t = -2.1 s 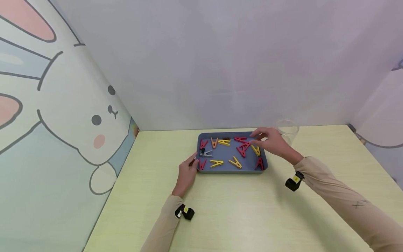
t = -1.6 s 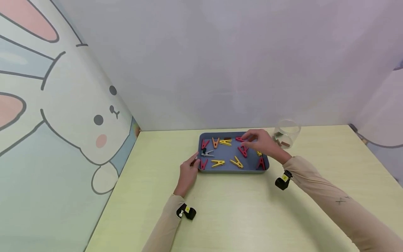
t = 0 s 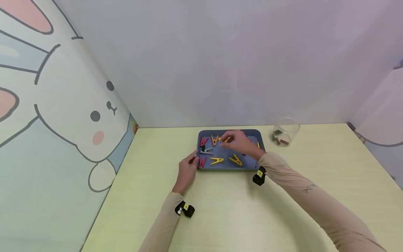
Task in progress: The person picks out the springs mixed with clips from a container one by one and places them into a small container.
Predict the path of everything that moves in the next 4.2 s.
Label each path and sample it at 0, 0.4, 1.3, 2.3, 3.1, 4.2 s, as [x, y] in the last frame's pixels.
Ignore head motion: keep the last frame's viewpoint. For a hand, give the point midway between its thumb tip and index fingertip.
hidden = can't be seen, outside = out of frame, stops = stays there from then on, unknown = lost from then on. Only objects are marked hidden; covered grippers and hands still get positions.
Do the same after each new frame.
right hand: [221, 145] [218, 145] [211, 147] [205, 149] stops

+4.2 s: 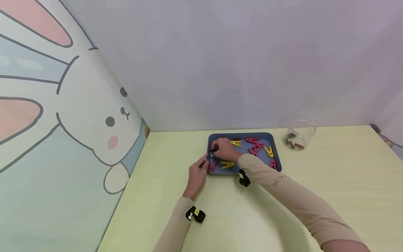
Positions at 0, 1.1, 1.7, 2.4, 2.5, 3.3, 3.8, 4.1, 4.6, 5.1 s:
short black spring: [213, 150] [218, 150] [220, 151] [222, 153] [223, 154] [227, 156] [230, 156] [233, 156] [238, 155] [240, 154]
right hand: [213, 153] [217, 153] [219, 153] [221, 155] [222, 156] [227, 158] [230, 159] [233, 159] [239, 158] [242, 158]

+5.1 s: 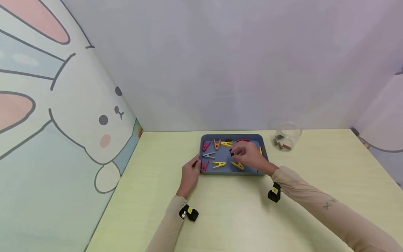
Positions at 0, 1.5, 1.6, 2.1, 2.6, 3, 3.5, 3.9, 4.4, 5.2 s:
short black spring: [232, 153] [242, 151] [243, 152] [248, 151] [254, 149] [259, 146] [265, 142] [268, 139] [274, 135] [283, 131]
right hand: [233, 157] [245, 156] [245, 156] [250, 155] [257, 153] [261, 150] [267, 146] [270, 143] [275, 139] [286, 133]

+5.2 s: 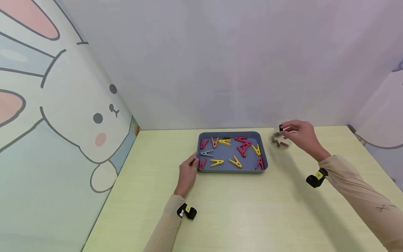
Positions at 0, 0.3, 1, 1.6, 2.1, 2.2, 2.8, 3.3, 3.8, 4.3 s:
right hand: [284, 131] [287, 130] [289, 129] [292, 125] [294, 125] [294, 125] [290, 123] [286, 126] [281, 129] [273, 131]

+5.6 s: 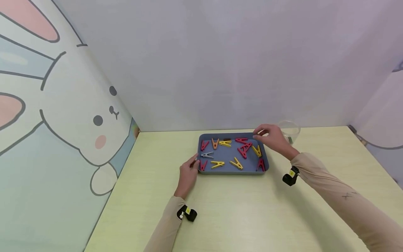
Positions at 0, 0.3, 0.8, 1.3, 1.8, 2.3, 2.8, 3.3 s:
right hand: [255, 136] [251, 136] [244, 138] [238, 141] [236, 140] [233, 141] stops

